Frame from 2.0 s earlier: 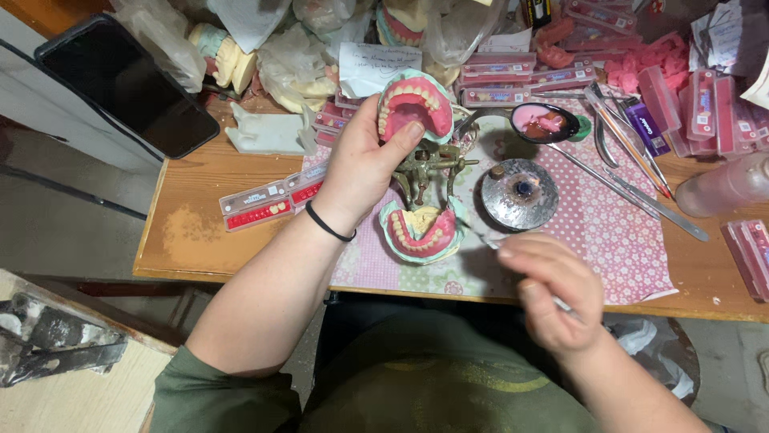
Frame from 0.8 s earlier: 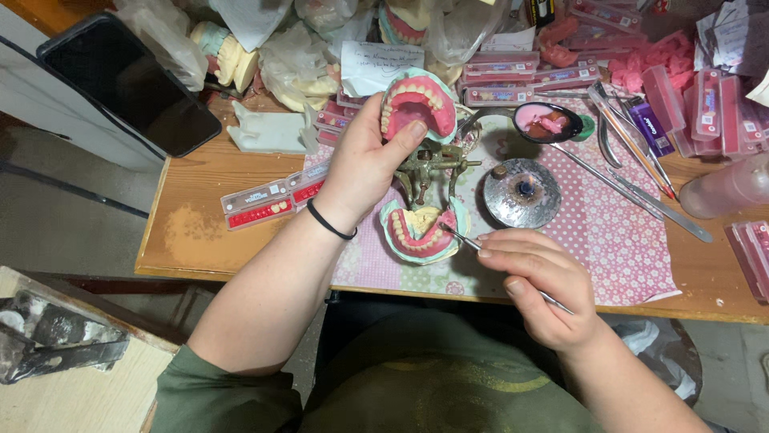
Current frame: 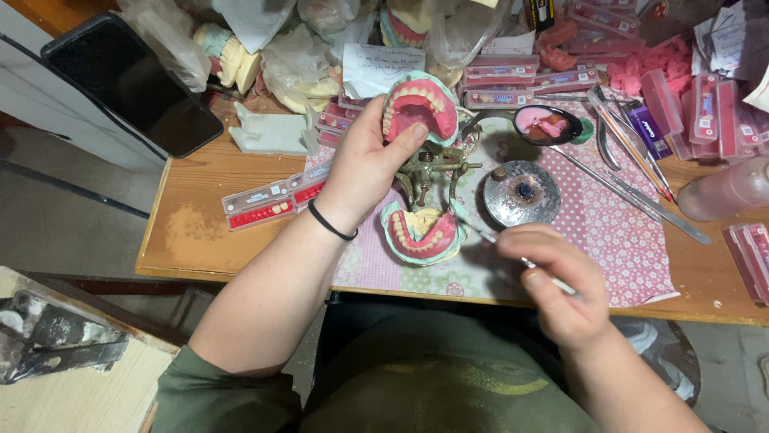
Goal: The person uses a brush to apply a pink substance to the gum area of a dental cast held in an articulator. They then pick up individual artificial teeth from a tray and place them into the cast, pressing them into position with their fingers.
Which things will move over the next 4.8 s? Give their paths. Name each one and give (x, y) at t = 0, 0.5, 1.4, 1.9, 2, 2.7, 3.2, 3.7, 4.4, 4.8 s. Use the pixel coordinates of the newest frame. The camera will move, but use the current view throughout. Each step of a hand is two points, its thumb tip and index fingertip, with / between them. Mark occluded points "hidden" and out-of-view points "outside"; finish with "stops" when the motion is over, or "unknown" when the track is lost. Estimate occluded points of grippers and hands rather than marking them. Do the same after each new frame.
slim metal wax tool: (519, 257) (642, 164) (532, 243) (523, 256) (521, 259) (525, 259) (639, 170) (631, 177) (517, 260) (634, 211)
left hand: (426, 126)/(418, 101) (417, 120)/(411, 98) (415, 115)/(405, 90) (415, 114)/(404, 91) (414, 115)/(404, 91) (414, 115)/(403, 94) (414, 119)/(409, 97) (416, 121)/(409, 100) (416, 118)/(406, 94) (415, 121)/(408, 102)
right hand: (529, 273)/(504, 247) (659, 153)/(636, 155) (546, 253)/(526, 242) (527, 270)/(513, 256) (524, 275)/(508, 260) (524, 270)/(507, 255) (663, 163)/(637, 160) (649, 169)/(628, 168) (519, 275)/(503, 260) (634, 211)/(618, 196)

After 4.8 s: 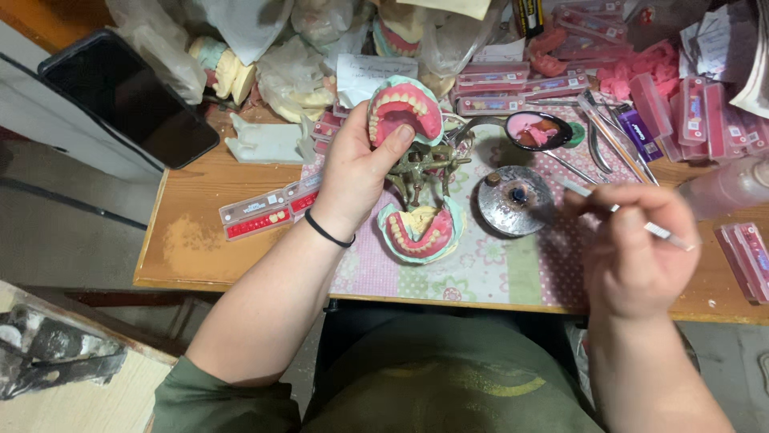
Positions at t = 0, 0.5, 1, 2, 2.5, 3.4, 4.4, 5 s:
slim metal wax tool: (625, 213) (639, 185) (618, 229) (607, 230) (619, 249) (604, 223) stops
left hand: (409, 128)/(401, 110) (413, 132)/(406, 107) (421, 139)/(413, 112) (431, 161)/(407, 96) (221, 172)/(220, 153) (266, 213)/(261, 227) (260, 216)/(257, 222) (375, 240)/(376, 235)
right hand: (625, 213)/(610, 198) (648, 181)/(645, 177) (606, 226)/(606, 218) (624, 225)/(610, 223) (616, 244)/(628, 236) (283, 299)/(298, 255) (278, 294)/(293, 251) (381, 244)/(368, 240)

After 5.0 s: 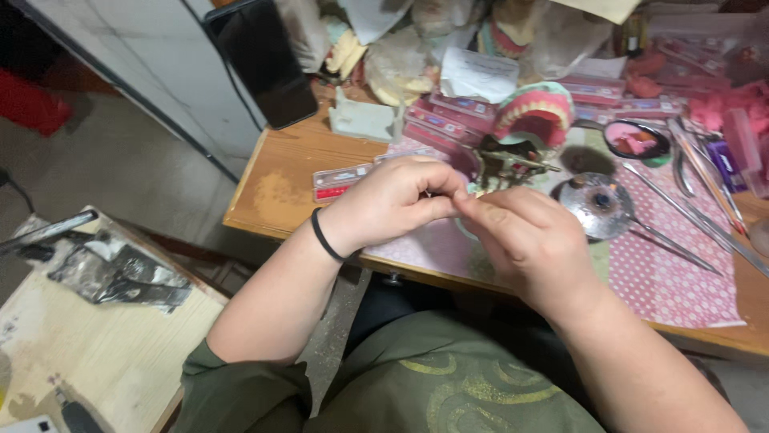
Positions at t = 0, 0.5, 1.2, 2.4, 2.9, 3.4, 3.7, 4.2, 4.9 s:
brass articulator with upper and lower denture casts: (509, 162) (520, 169) (511, 164) (465, 189) (465, 193) (476, 184) stops
small ivory artificial tooth: (458, 201) (548, 210) (513, 224) (495, 220) stops
left hand: (462, 207)/(463, 203) (552, 148)/(523, 99) (545, 155)/(545, 71) (479, 153)/(459, 112) (475, 169)/(451, 108) (451, 173)/(449, 133) (487, 284)/(464, 181) (483, 281)/(460, 176) (480, 283)/(462, 175)
right hand: (467, 211)/(459, 204) (553, 213)/(554, 207) (520, 226)/(512, 211) (502, 266)/(527, 188) (506, 259)/(509, 194) (511, 209)/(501, 203) (510, 213)/(499, 208) stops

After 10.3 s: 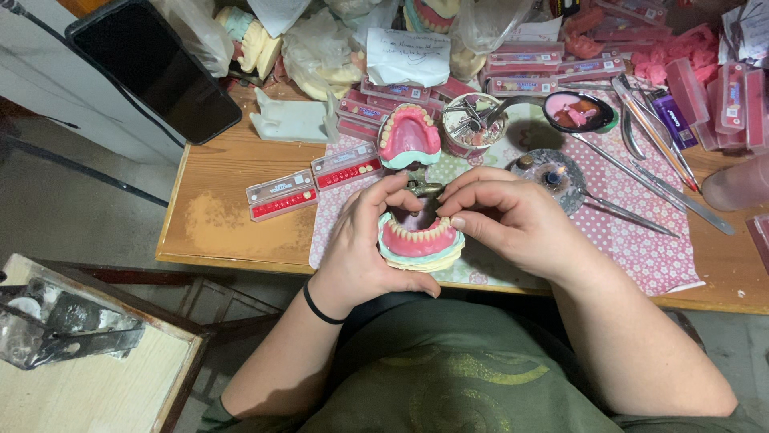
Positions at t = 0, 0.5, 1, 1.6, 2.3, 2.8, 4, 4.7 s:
brass articulator with upper and lower denture casts: (417, 189) (419, 190) (414, 194) (416, 194) (423, 205) (439, 218) (453, 227) (452, 230)
slim metal wax tool: (626, 215) (626, 215) (626, 215) (646, 211) (653, 195) (647, 197) (636, 193) (598, 220)
left hand: (436, 296)/(402, 179) (435, 310)/(403, 184) (433, 169)/(382, 110) (441, 176)/(394, 120) (458, 172)/(430, 128) (479, 193)/(462, 142) (491, 200)/(492, 155) (500, 205)/(496, 163)
right hand: (451, 219)/(442, 214) (480, 205)/(468, 187) (690, 195)/(661, 194) (640, 219)/(642, 219) (630, 194)/(616, 179) (645, 195)/(617, 185) (648, 187)/(611, 181) (603, 219)/(572, 214)

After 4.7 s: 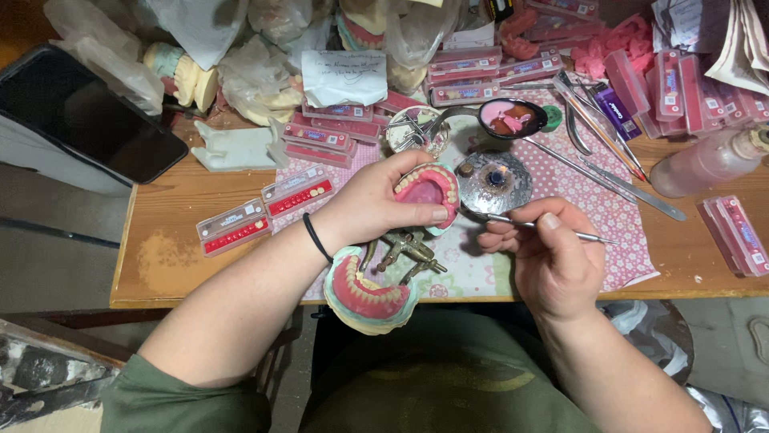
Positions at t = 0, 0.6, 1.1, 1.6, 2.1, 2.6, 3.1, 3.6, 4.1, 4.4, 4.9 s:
slim metal wax tool: (535, 226) (527, 220) (525, 242) (518, 242) (522, 246) (523, 242) (494, 279) (512, 258) (500, 251) (501, 263) (508, 259)
right hand: (545, 223)/(518, 219) (535, 214)/(508, 216) (520, 235)/(494, 239) (526, 238)/(502, 240) (518, 238)/(499, 241) (513, 232)/(495, 235) (485, 264)/(465, 261) (504, 250)/(481, 246) (493, 246)/(473, 250) (488, 251)/(469, 258) (493, 268)/(473, 238)

